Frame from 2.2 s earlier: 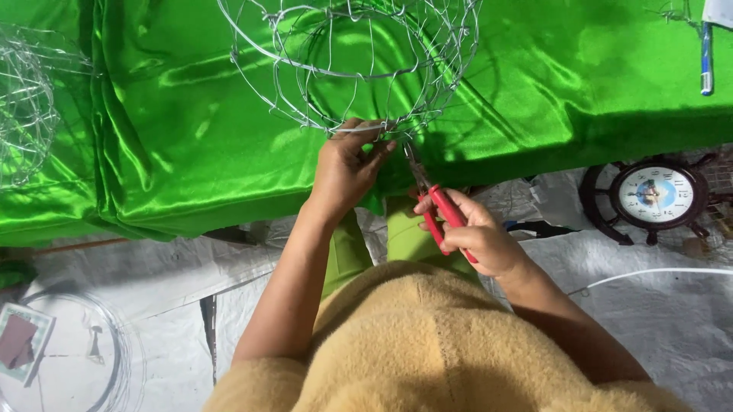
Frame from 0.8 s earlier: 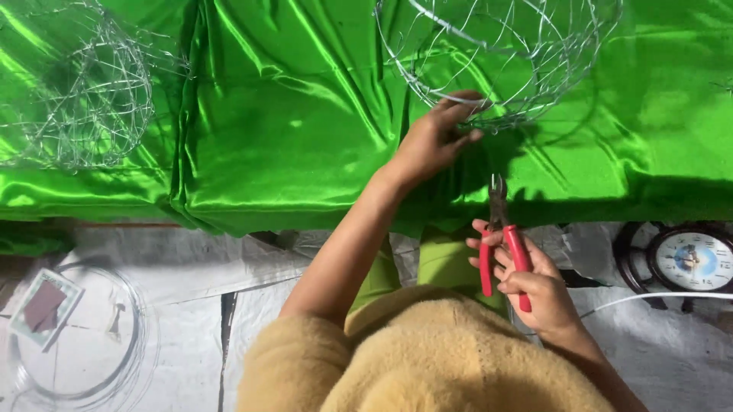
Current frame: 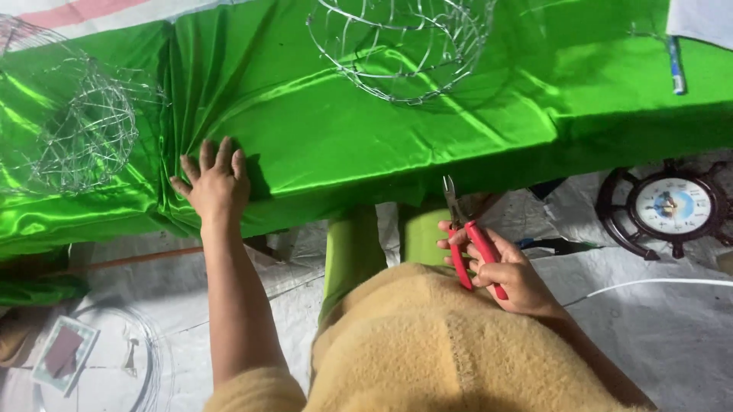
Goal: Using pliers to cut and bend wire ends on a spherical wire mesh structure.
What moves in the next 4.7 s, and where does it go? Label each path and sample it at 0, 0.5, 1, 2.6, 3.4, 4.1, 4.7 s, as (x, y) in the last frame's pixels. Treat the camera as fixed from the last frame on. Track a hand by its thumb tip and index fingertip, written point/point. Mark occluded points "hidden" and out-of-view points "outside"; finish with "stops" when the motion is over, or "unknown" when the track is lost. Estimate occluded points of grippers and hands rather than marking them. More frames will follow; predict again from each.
spherical wire mesh frame: (401, 29) (401, 29) (401, 29) (401, 29) (401, 29) (401, 29) outside
red-handled pliers: (467, 236) (476, 238) (485, 242) (508, 111) (508, 111) (501, 115) (501, 115)
left hand: (240, 152)/(229, 142) (241, 157)/(226, 144) (238, 162)/(226, 148) (237, 154)/(224, 143) (252, 142)/(232, 119) (415, 49)/(386, 10) (352, 23)/(336, 35)
right hand: (472, 289)/(453, 238) (481, 291)/(461, 240) (488, 275)/(472, 247) (205, 140)/(207, 137) unknown

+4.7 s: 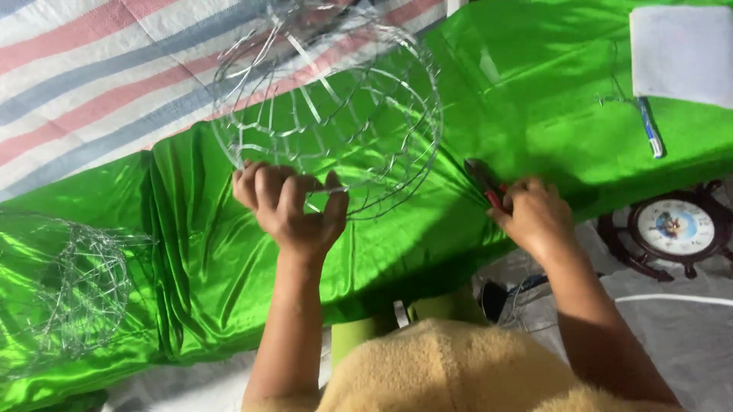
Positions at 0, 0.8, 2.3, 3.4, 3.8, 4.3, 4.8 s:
spherical wire mesh frame: (328, 109) (347, 163) (343, 156) (345, 156) (345, 157) (342, 156) (338, 157)
red-handled pliers: (490, 191) (497, 247) (446, 259) (461, 250) (458, 251) (450, 257) (462, 243)
left hand: (330, 176)/(317, 192) (338, 224)/(321, 229) (381, 232)/(369, 222) (383, 227)/(372, 224) (380, 233)/(374, 223) (377, 228)/(368, 219) (376, 227)/(363, 219)
right hand: (489, 211)/(510, 208) (527, 267)/(512, 280) (463, 307)/(446, 279) (479, 290)/(452, 269) (483, 282)/(459, 274) (474, 305)/(439, 267) (478, 296)/(442, 255)

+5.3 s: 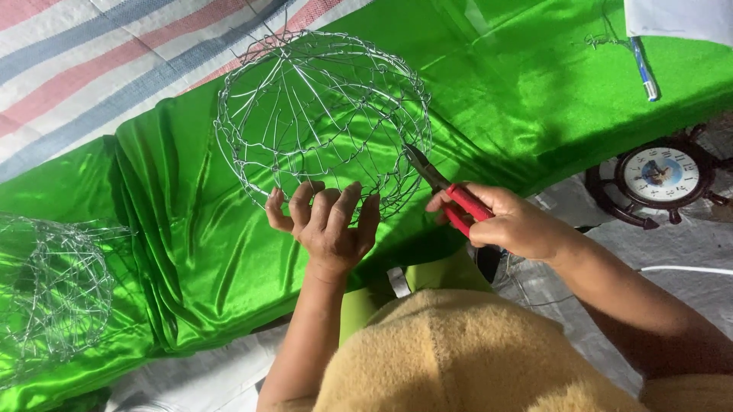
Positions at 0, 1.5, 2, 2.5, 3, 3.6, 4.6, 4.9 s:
spherical wire mesh frame: (323, 126) (338, 149) (349, 154) (347, 155) (347, 162) stops
red-handled pliers: (452, 195) (461, 226) (500, 243) (491, 232) (478, 233) stops
left hand: (374, 194)/(357, 189) (291, 226)/(284, 205) (401, 196)/(384, 171) (390, 204)/(377, 193) (364, 217)/(387, 202) (374, 213)/(389, 203) (380, 210)/(390, 202) (375, 213)/(389, 202)
right hand: (481, 246)/(441, 210) (491, 276)/(440, 234) (529, 293)/(485, 257) (523, 283)/(472, 252) (521, 284)/(468, 263) (515, 272)/(465, 256) (511, 267)/(485, 267) (508, 265)/(493, 265)

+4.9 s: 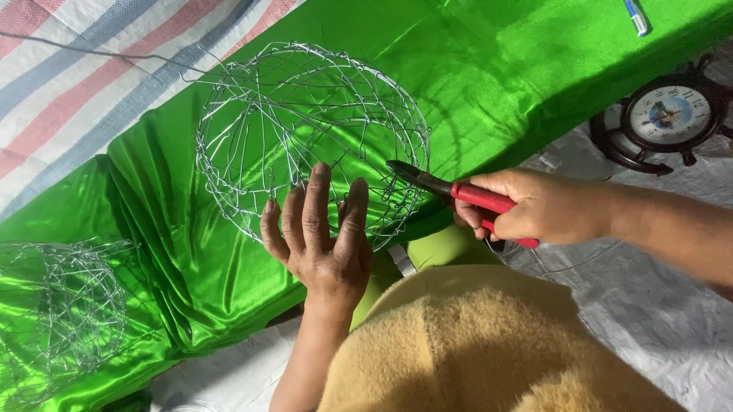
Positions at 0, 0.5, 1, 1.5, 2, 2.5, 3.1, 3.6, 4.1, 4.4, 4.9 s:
left hand: (347, 195)/(360, 183) (345, 193)/(356, 182) (343, 193)/(355, 183) (335, 202)/(347, 183) (342, 199)/(350, 187) (343, 198)/(349, 190) (343, 195)/(351, 186) (378, 191)/(355, 190) stops
right hand: (494, 230)/(478, 232) (494, 234)/(457, 228) (490, 241)/(436, 220) (514, 255)/(447, 234) (510, 252)/(445, 221) (507, 250)/(445, 207) (504, 248)/(466, 242) (516, 251)/(449, 217) (503, 247)/(460, 193) (494, 245)/(454, 203) (491, 247)/(447, 198)

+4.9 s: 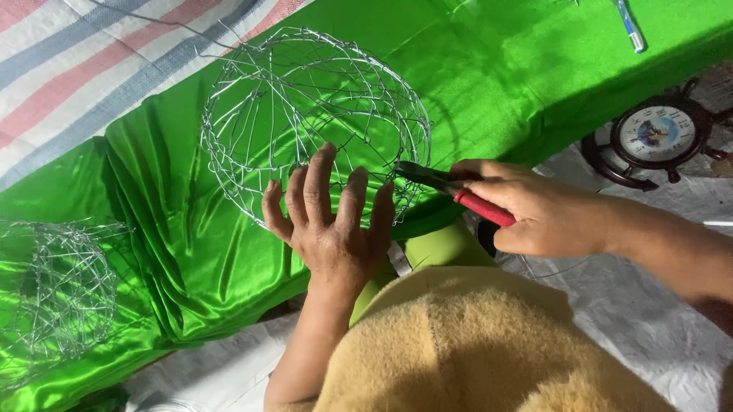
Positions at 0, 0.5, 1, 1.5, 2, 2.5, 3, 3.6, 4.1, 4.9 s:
red-handled pliers: (458, 190) (463, 201) (464, 205) (473, 193) (479, 201) (475, 199) (467, 202) (466, 235) (472, 239) (451, 249)
left hand: (384, 176)/(364, 175) (385, 178)/(364, 176) (383, 176)/(363, 173) (388, 176)/(368, 176) (391, 177)/(368, 179) (391, 177)/(368, 181) (386, 182)/(364, 176) (353, 178)/(360, 160) (354, 178)/(365, 161) (360, 182)/(365, 160)
right hand: (492, 239)/(450, 191) (489, 237)/(464, 239) (498, 242)/(459, 231) (513, 236)/(450, 207) (514, 240)/(462, 236) (505, 238)/(496, 245) (498, 245)/(471, 243) (490, 280)/(436, 248) (521, 272)/(443, 257) (494, 282)/(441, 253)

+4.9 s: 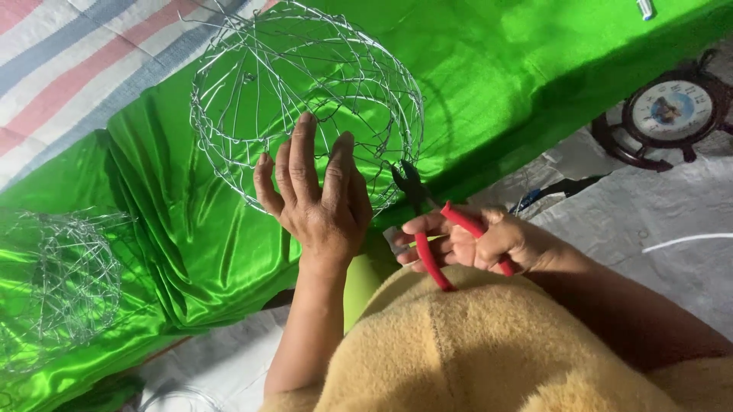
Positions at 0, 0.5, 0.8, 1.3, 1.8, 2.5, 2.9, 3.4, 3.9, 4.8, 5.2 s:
spherical wire mesh frame: (306, 111) (309, 123) stops
left hand: (343, 160)/(349, 138) (345, 166)/(351, 144) (346, 166)/(353, 144) (348, 166)/(354, 145) (347, 166)/(353, 146) (345, 171)/(355, 148) (344, 173)/(355, 150) (345, 173)/(355, 150) (345, 173)/(356, 150) (346, 173)/(356, 149) (356, 174)/(355, 148)
right hand: (484, 260)/(427, 231) (492, 284)/(403, 244) (494, 279)/(407, 241) (497, 271)/(407, 235) (490, 269)/(409, 240) (504, 273)/(405, 237) (501, 272)/(404, 236) (493, 273)/(403, 234) (495, 270)/(417, 239) (498, 265)/(416, 238) (494, 270)/(410, 234)

